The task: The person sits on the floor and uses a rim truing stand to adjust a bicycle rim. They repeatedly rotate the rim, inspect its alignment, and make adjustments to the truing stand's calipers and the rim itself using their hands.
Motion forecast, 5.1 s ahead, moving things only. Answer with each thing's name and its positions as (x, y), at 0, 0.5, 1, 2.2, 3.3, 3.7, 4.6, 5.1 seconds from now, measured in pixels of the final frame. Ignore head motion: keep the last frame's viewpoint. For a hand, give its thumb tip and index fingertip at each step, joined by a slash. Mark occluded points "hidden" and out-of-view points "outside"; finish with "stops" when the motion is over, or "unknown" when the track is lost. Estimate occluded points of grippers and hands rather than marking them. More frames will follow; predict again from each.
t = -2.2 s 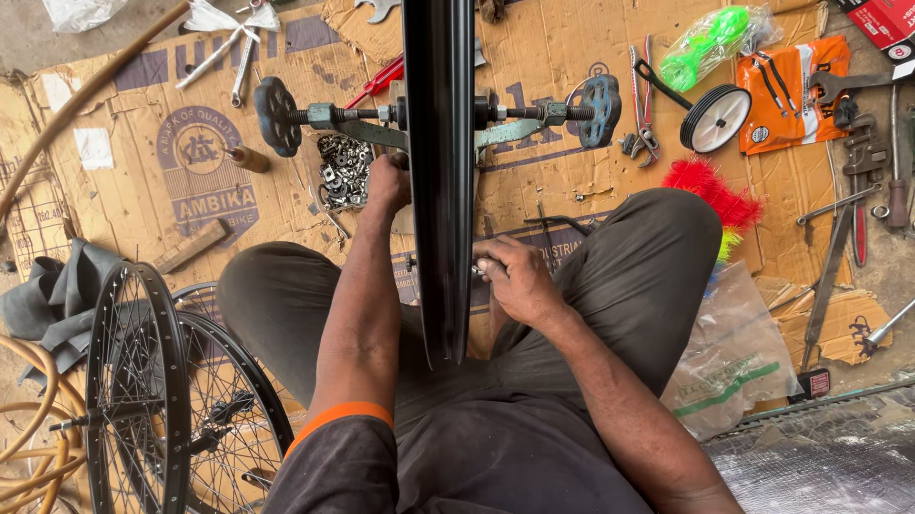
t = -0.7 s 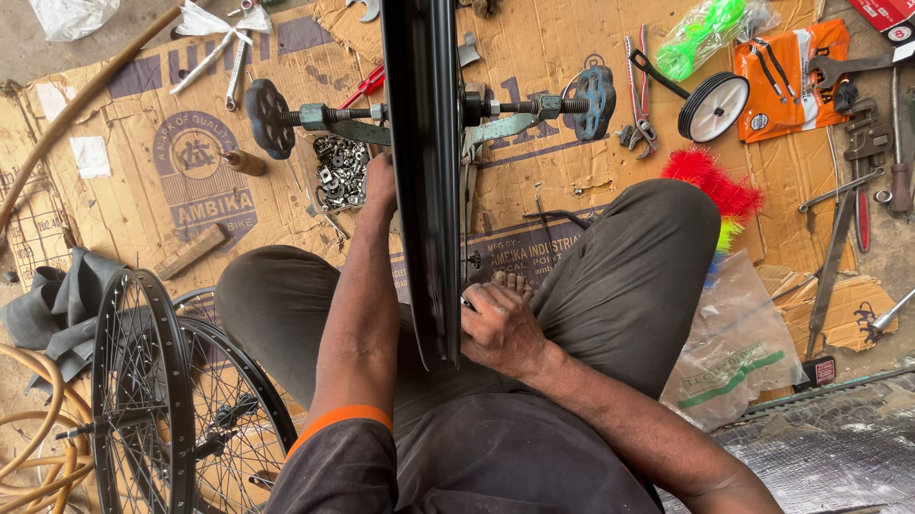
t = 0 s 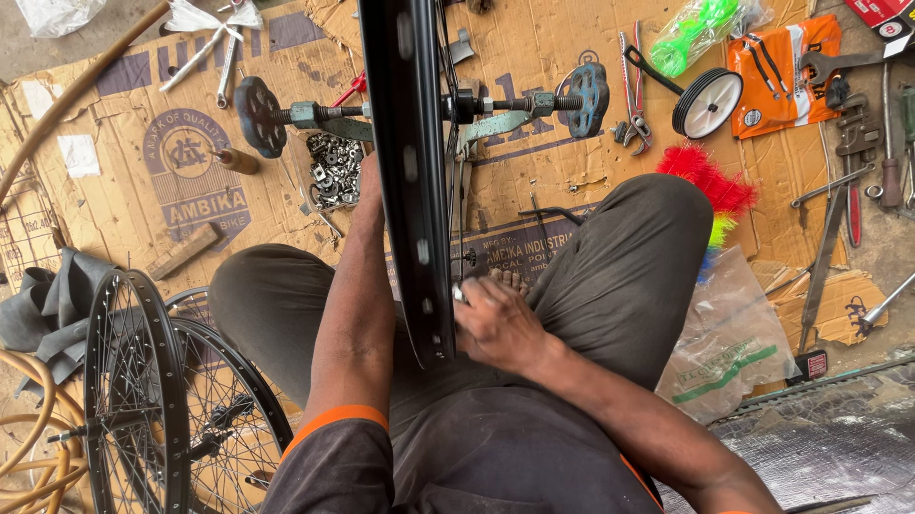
black spoked bicycle wheel: (412, 143) (410, 144) (409, 140) (464, 98) (440, 109) (440, 102) (431, 113) (440, 99)
small round metal spoke wrench: (459, 291) (466, 312) (465, 222) hidden hidden hidden (488, 83) hidden
left hand: (394, 148)/(403, 168) (391, 146)/(410, 152) (424, 227)/(423, 219) (450, 333)/(427, 303) (426, 259)/(391, 194) (429, 273)/(383, 209) (430, 227)/(419, 178) (424, 216)/(377, 144)
right hand: (459, 318)/(464, 315) (449, 375)/(459, 331) (467, 223)/(468, 205) (461, 292)/(416, 265) (479, 197)/(443, 143) (405, 152)/(407, 112) (459, 122)/(469, 90) (460, 160)/(437, 116)

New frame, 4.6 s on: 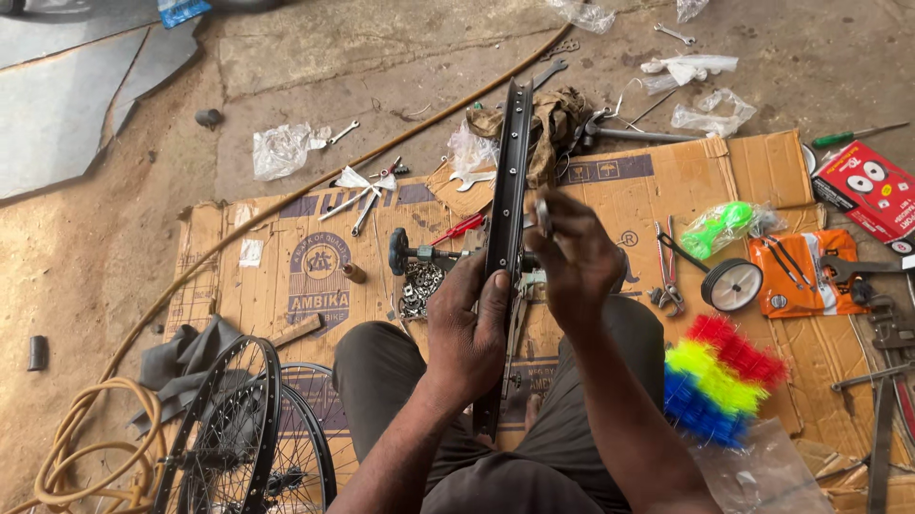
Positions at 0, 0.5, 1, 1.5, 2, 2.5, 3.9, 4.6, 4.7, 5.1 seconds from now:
black spoked bicycle wheel: (503, 254) (511, 248) (514, 254) (507, 262) (500, 259) (496, 252) (510, 237) (527, 243) (528, 245) (509, 245)
left hand: (500, 275)/(499, 251) (500, 260)/(485, 224) (507, 271)/(493, 230) (505, 280)/(493, 236) (484, 270)/(484, 236) (489, 232)/(486, 205) (495, 273)/(493, 233) (506, 278)/(500, 237) (511, 281)/(505, 238) (517, 243)/(510, 185)
right hand: (525, 232)/(533, 218) (522, 254)/(513, 231) (508, 274)/(513, 239) (522, 287)/(519, 273) (481, 261)/(488, 238) (523, 229)/(530, 217) (510, 277)/(512, 258) (503, 275)/(510, 257) (505, 263)/(522, 269) (523, 272)/(533, 254)

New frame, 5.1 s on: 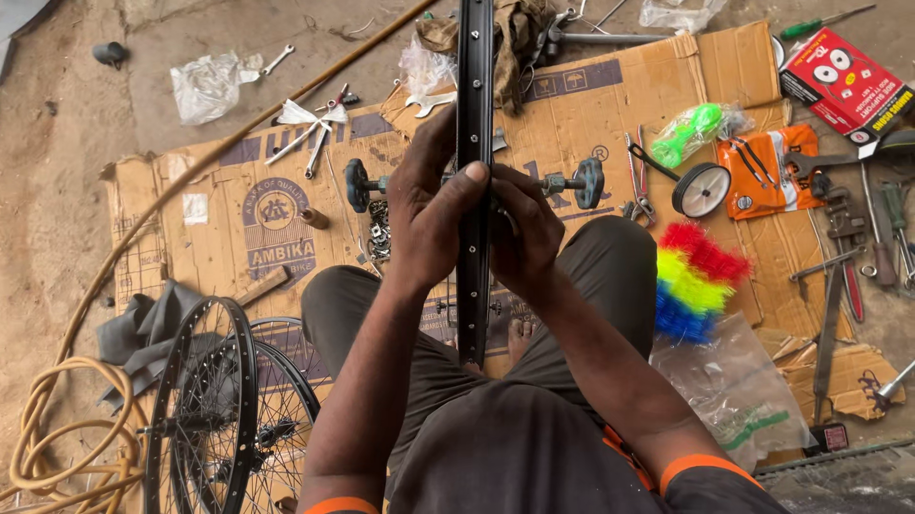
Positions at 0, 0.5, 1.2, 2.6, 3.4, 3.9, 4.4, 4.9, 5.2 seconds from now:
black spoked bicycle wheel: (473, 171) (474, 178) (457, 197) (464, 204) (459, 202) (465, 202) (459, 197) (457, 195) (451, 190)
small round metal spoke wrench: hidden (516, 230) (495, 218) (495, 221) (493, 220) (495, 220) (494, 217) (494, 218) (490, 226)
left hand: (476, 172)/(461, 103) (449, 279)/(466, 254) (435, 295)/(432, 302) (451, 350)/(452, 333) (454, 351)/(452, 333) (452, 350)/(453, 327) (455, 349)/(456, 336) (460, 327)/(452, 316) (422, 281)/(429, 268)
right hand: (487, 203)/(497, 182) (516, 218)/(513, 207) (484, 230)/(496, 225) (485, 230)/(497, 224) (484, 232)/(497, 224) (487, 233)/(497, 226) (483, 230)/(500, 223) (481, 230)/(500, 224) (493, 237)/(487, 232)

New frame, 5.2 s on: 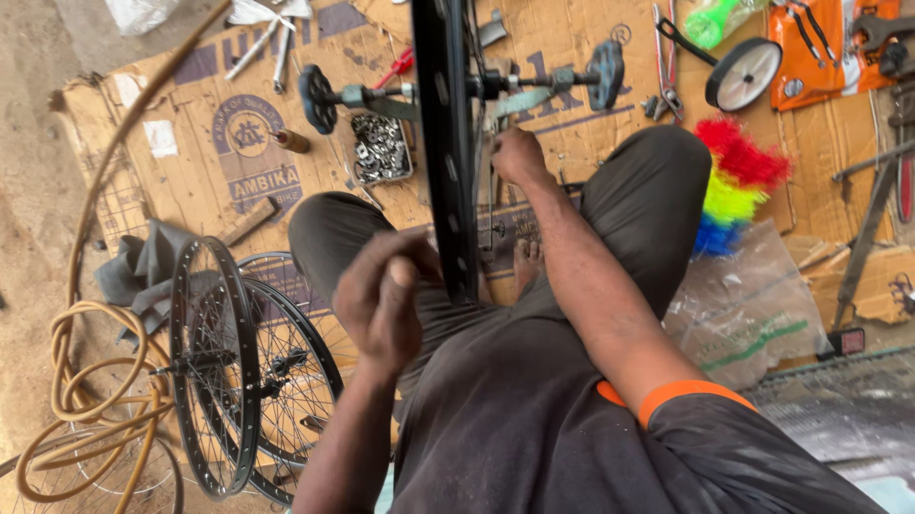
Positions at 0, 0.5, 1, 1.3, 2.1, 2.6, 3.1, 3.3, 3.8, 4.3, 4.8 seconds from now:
black spoked bicycle wheel: (446, 107) (450, 103) (459, 88) (490, 81) outside outside (519, 31) (483, 44) (471, 71) (483, 56) (490, 54)
small round metal spoke wrench: (495, 144) (514, 191) hidden hidden hidden hidden hidden hidden hidden (508, 187) hidden
left hand: (413, 264)/(422, 243) (438, 280)/(468, 276) (451, 259)/(419, 200) (461, 262)/(418, 204) (474, 254)/(423, 204) (467, 263)/(407, 221) (466, 285)/(427, 245) (470, 286)/(458, 248) (421, 216)/(420, 165) (420, 216)/(411, 168) (423, 230)/(422, 189)
right hand: (499, 159)/(492, 151) (514, 205)/(517, 190) (487, 175)/(479, 149) (496, 186)/(460, 140) (475, 141)/(487, 156) (522, 150)/(495, 135) (461, 115)/(462, 93) (454, 140)/(434, 103) (499, 163)/(494, 134) (473, 197)/(466, 136) (502, 206)/(492, 176)

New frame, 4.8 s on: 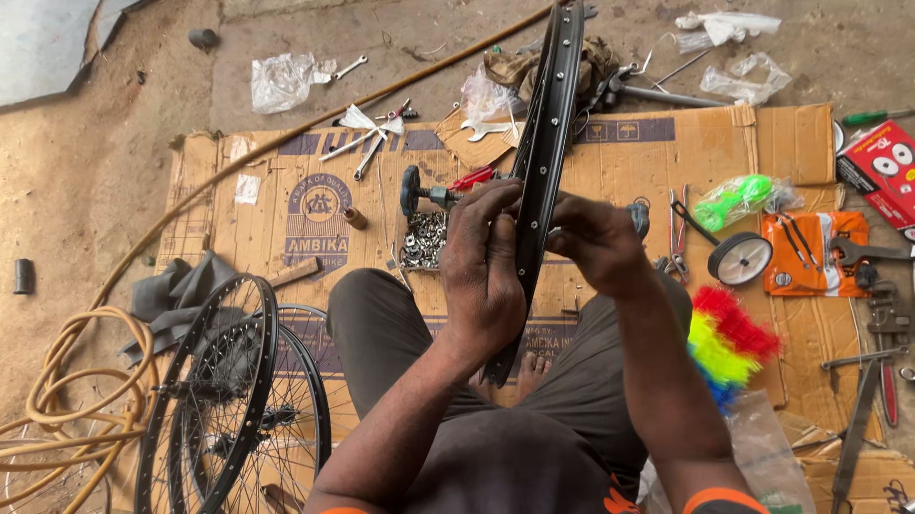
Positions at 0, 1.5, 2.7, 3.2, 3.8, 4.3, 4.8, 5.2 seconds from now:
black spoked bicycle wheel: (538, 190) (528, 196) (524, 199) (524, 187) (516, 201) (515, 190) (513, 204) (513, 204)
small round metal spoke wrench: hidden hidden hidden hidden hidden (551, 231) (537, 243) (537, 235)
left hand: (504, 220)/(511, 195) (538, 232)/(524, 190) stops
right hand: (545, 247)/(544, 224) (548, 226)/(533, 204) (537, 260)/(518, 226) (519, 225)/(543, 232) (553, 219)/(556, 208) (557, 233)/(559, 225) (528, 251)/(534, 251) (525, 242)/(538, 243)

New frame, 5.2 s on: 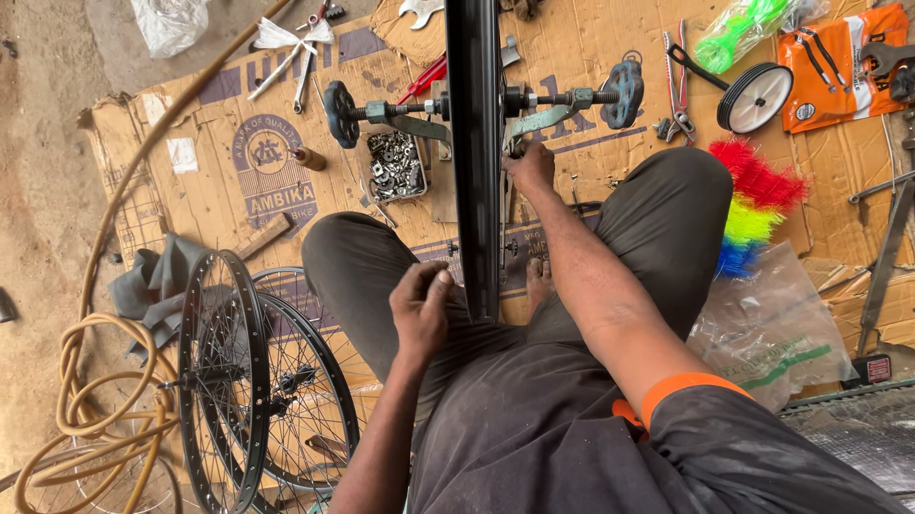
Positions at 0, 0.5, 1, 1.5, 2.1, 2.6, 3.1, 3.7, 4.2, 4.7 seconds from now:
black spoked bicycle wheel: (476, 120) (467, 124) (464, 128) (467, 126) (474, 129) (472, 128) (467, 132) (452, 140) (462, 119) (471, 96)
small round metal spoke wrench: (515, 147) (514, 150) (512, 151) (511, 152) (514, 154) (514, 152) (515, 155) (506, 191) (505, 255) hidden
left hand: (446, 274)/(447, 266) (463, 312)/(472, 287) (475, 321)/(476, 298) (478, 319)/(477, 295) (478, 318)/(481, 307) (482, 320)/(468, 294) (483, 326)/(476, 317) (476, 324)/(471, 311) (479, 313)/(475, 299) (481, 215)/(451, 155)
right hand: (502, 160)/(517, 157) (499, 164)/(518, 153) (496, 166)/(518, 156) (500, 166)/(515, 158) (501, 168)/(514, 161) (500, 166)/(519, 156) (500, 167)/(518, 158) (512, 185)/(504, 180) (507, 270)/(507, 251) (494, 164)/(473, 139)

